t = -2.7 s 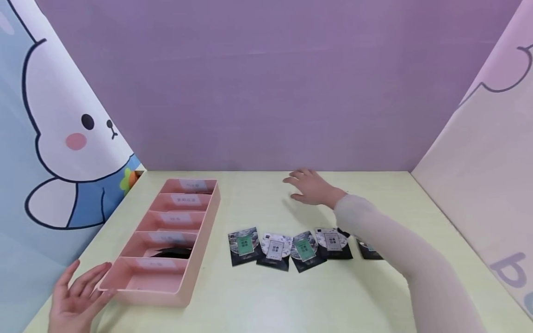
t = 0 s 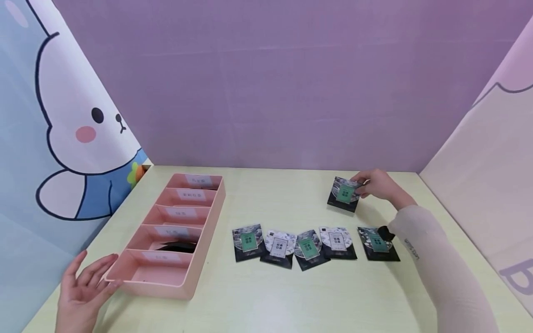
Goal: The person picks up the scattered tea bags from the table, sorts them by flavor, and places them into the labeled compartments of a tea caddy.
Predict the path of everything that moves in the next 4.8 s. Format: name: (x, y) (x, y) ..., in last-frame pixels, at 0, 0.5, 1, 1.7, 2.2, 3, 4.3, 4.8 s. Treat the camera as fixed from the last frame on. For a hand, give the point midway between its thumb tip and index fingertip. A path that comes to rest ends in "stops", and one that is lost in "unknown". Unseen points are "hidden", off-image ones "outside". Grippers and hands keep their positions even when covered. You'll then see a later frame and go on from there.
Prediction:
black tea packet with green label: (344, 194) (327, 187) (313, 185) (284, 183) (263, 185) (211, 196) (181, 225) (173, 229)
right hand: (353, 187) (335, 180) (322, 177) (291, 173) (269, 175) (217, 185) (187, 219) (187, 232)

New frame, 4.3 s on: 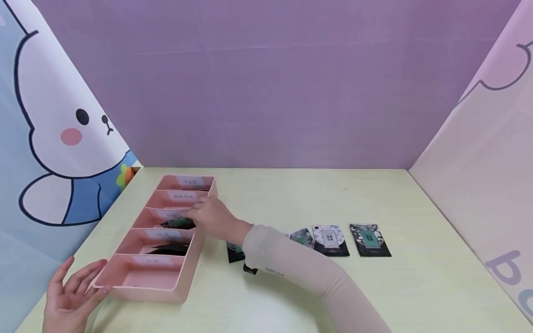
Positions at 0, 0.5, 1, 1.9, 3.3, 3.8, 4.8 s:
black tea packet with green label: (236, 253) (236, 253) (236, 253) (236, 253) (247, 239) (254, 223) (248, 201)
right hand: (183, 217) (183, 231) (184, 232) (232, 221) (247, 224) (251, 210) (251, 188)

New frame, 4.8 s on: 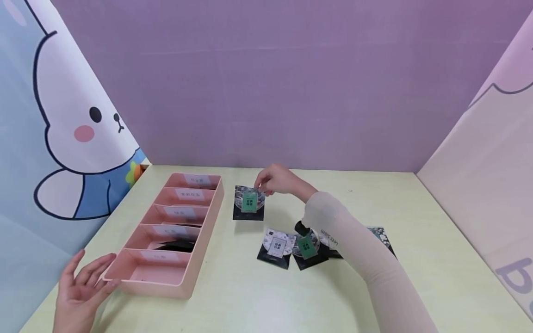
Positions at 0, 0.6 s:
black tea packet with green label: (249, 203) (239, 194)
right hand: (256, 190) (247, 181)

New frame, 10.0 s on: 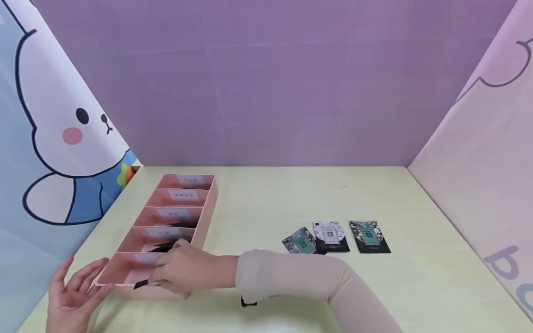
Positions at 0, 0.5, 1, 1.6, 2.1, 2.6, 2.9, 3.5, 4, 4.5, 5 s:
black and white tea packet: (144, 282) (146, 281) (159, 279) stops
black tea packet with green label: (302, 243) (302, 243) (302, 243) (302, 243) (302, 243) (305, 247) (303, 248) (294, 244) (287, 238) (272, 222) (247, 210)
right hand: (152, 283) (157, 284) (173, 273) (237, 239) (273, 227) (294, 236) (302, 243) (292, 241) (287, 228) (276, 213) (253, 201)

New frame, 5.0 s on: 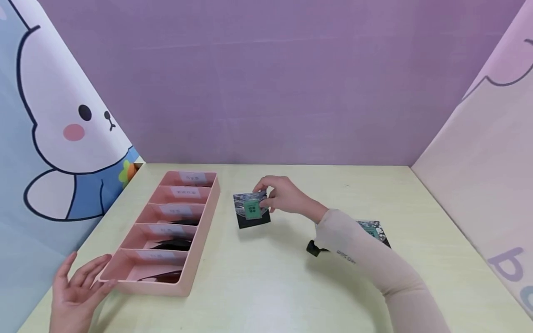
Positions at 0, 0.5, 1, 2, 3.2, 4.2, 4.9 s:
black tea packet with green label: (252, 209) (221, 204) (193, 201) (179, 217) stops
right hand: (255, 200) (225, 197) (201, 196) (182, 218) (190, 222) (191, 232) (201, 227)

